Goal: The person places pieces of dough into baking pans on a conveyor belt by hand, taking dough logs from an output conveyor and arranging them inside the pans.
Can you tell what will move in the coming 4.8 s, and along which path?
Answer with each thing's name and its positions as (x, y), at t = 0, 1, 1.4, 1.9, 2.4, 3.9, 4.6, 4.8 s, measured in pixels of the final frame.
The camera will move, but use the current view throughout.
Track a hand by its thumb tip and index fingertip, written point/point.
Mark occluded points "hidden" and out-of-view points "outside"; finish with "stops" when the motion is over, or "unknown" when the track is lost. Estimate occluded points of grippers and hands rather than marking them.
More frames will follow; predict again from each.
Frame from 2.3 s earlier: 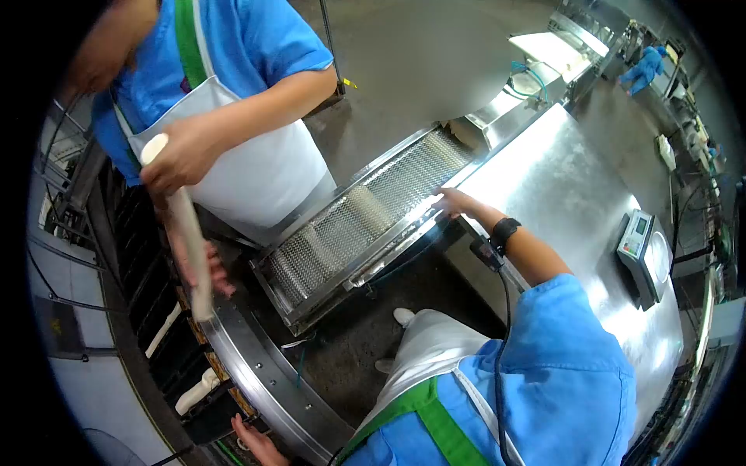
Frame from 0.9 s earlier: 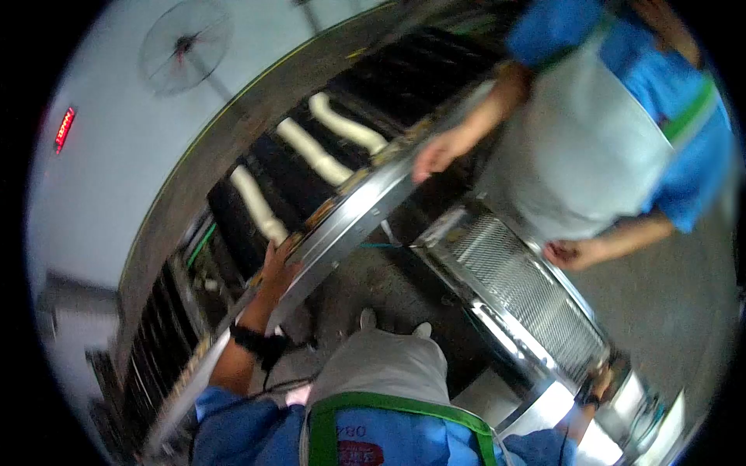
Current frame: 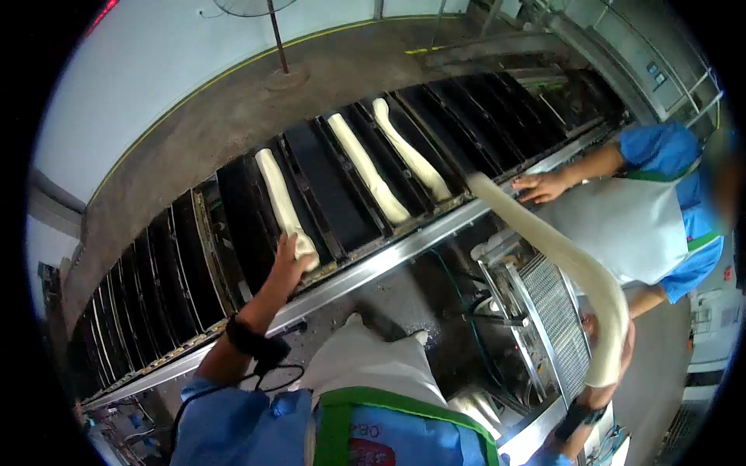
dough log: (282, 207) (257, 253) stops
dough log: (568, 256) (315, 182) (309, 237) stops
dough log: hidden hidden hidden (598, 400) (601, 399) (241, 272) (220, 267) (220, 267)
left hand: (312, 256)/(294, 234) (343, 309)/(342, 274) (349, 314)/(343, 286) (381, 298)/(375, 274) (393, 310)/(376, 286) (246, 278)/(241, 267) (283, 283)/(284, 266) (318, 285)/(316, 265)
right hand: (611, 332)/(609, 310) (338, 253)/(339, 242) (466, 310)/(472, 295) (586, 387)/(593, 383) (591, 389)/(594, 386) (329, 322)/(319, 293) (446, 346)/(434, 313) (511, 356)/(503, 334)

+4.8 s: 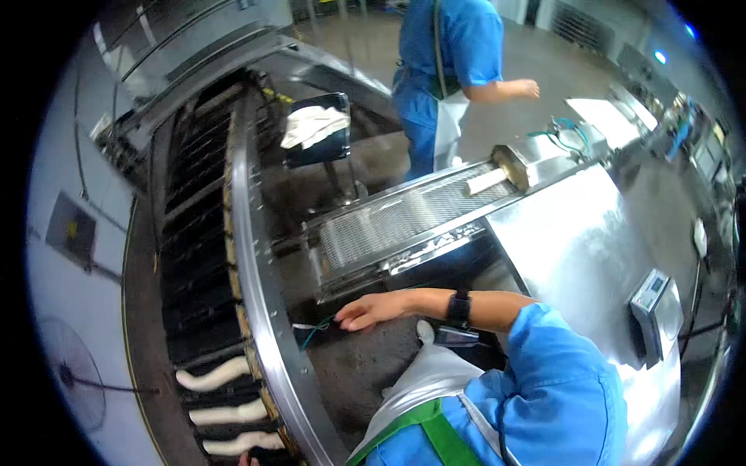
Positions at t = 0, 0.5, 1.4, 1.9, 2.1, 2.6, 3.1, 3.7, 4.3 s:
dough log: (487, 179) (487, 179) (348, 165) (177, 214) (181, 238) (206, 247) (207, 247) (187, 263) (184, 271)
dough log: hidden hidden hidden hidden hidden (455, 172) (458, 183) (352, 148) (180, 245)
black multi-slot baking pan: hidden hidden hidden (203, 211) (203, 211) (203, 211) (203, 211) (203, 211) (209, 246)
left hand: (256, 450)/(248, 442) (310, 309)/(299, 301) (255, 321)/(251, 313) (224, 331)/(218, 325) (227, 316)/(221, 307) (229, 259)/(220, 257) (239, 271)/(230, 275) (242, 280)/(227, 287) (239, 276)/(239, 278)
right hand: (351, 328)/(339, 321) (500, 193)/(500, 177) (355, 159)/(357, 156) (183, 204)/(186, 190) (206, 197)/(209, 190) (403, 204)/(409, 200) (482, 179)/(481, 169) (364, 141)/(365, 139) (200, 240)/(204, 239)

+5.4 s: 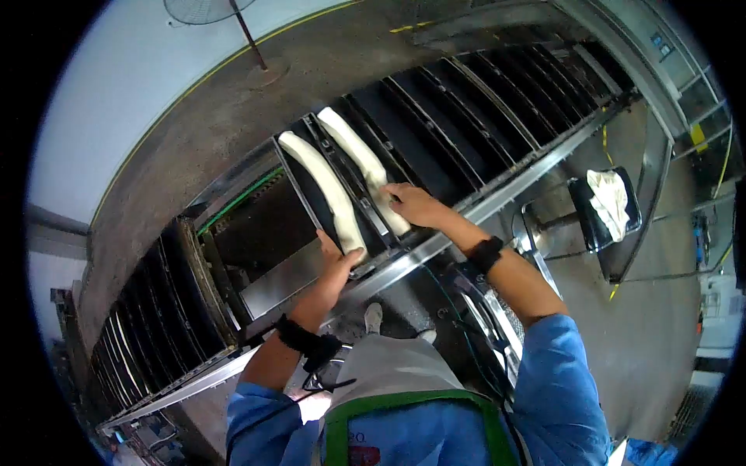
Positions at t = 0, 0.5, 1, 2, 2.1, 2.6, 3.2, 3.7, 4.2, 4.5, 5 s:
dough log: (328, 186) (385, 174) (516, 292) stops
dough log: (368, 167) (389, 153) (524, 261) stops
black multi-slot baking pan: (402, 149) (420, 144) (445, 153) (432, 164) stops
left hand: (359, 247)/(322, 231) (375, 246)/(336, 229) (385, 225)/(384, 211) (382, 235)/(370, 211) (381, 239)/(371, 217) (364, 253)/(349, 235) (481, 256)/(471, 233) (384, 212)/(379, 192) (383, 226)/(374, 205) (402, 230)/(393, 208) (429, 270)/(420, 247)
right hand: (391, 206)/(385, 192) (398, 210)/(396, 202) (553, 379)/(561, 375) (565, 414)/(558, 421) (566, 413)/(558, 421) (565, 409)/(558, 417) (544, 430)/(540, 433) (560, 425)/(556, 428) (562, 417)/(558, 421) (562, 420)/(558, 424) (582, 402)/(577, 403)

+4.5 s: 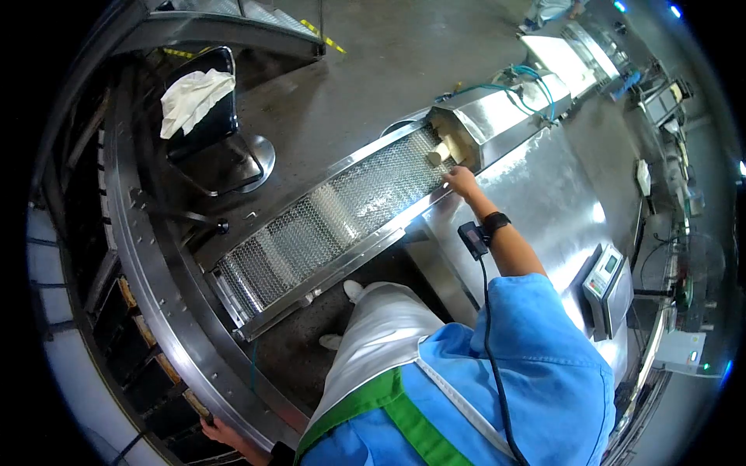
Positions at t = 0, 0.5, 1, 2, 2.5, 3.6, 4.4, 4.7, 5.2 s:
dough log: (439, 153) (439, 153) (400, 179) (253, 139) (95, 353) (137, 356) (141, 342) stops
dough log: hidden hidden hidden hidden hidden hidden (407, 196) (403, 205) (115, 292)
left hand: (209, 414)/(197, 418) (228, 405)/(214, 409) (213, 387)/(202, 380) (185, 340)/(168, 336) (155, 382)/(154, 378) (180, 418)/(170, 408) (173, 342)/(168, 342) (184, 343)/(172, 335) (186, 367)/(173, 356)
right hand: (443, 175)/(450, 176) (429, 134)/(430, 138) (397, 176)/(400, 175) (266, 155)/(268, 140) (101, 354)/(102, 344) (149, 344)/(142, 329) (415, 201)/(421, 195) (405, 210)/(405, 200) (121, 303)/(115, 281)

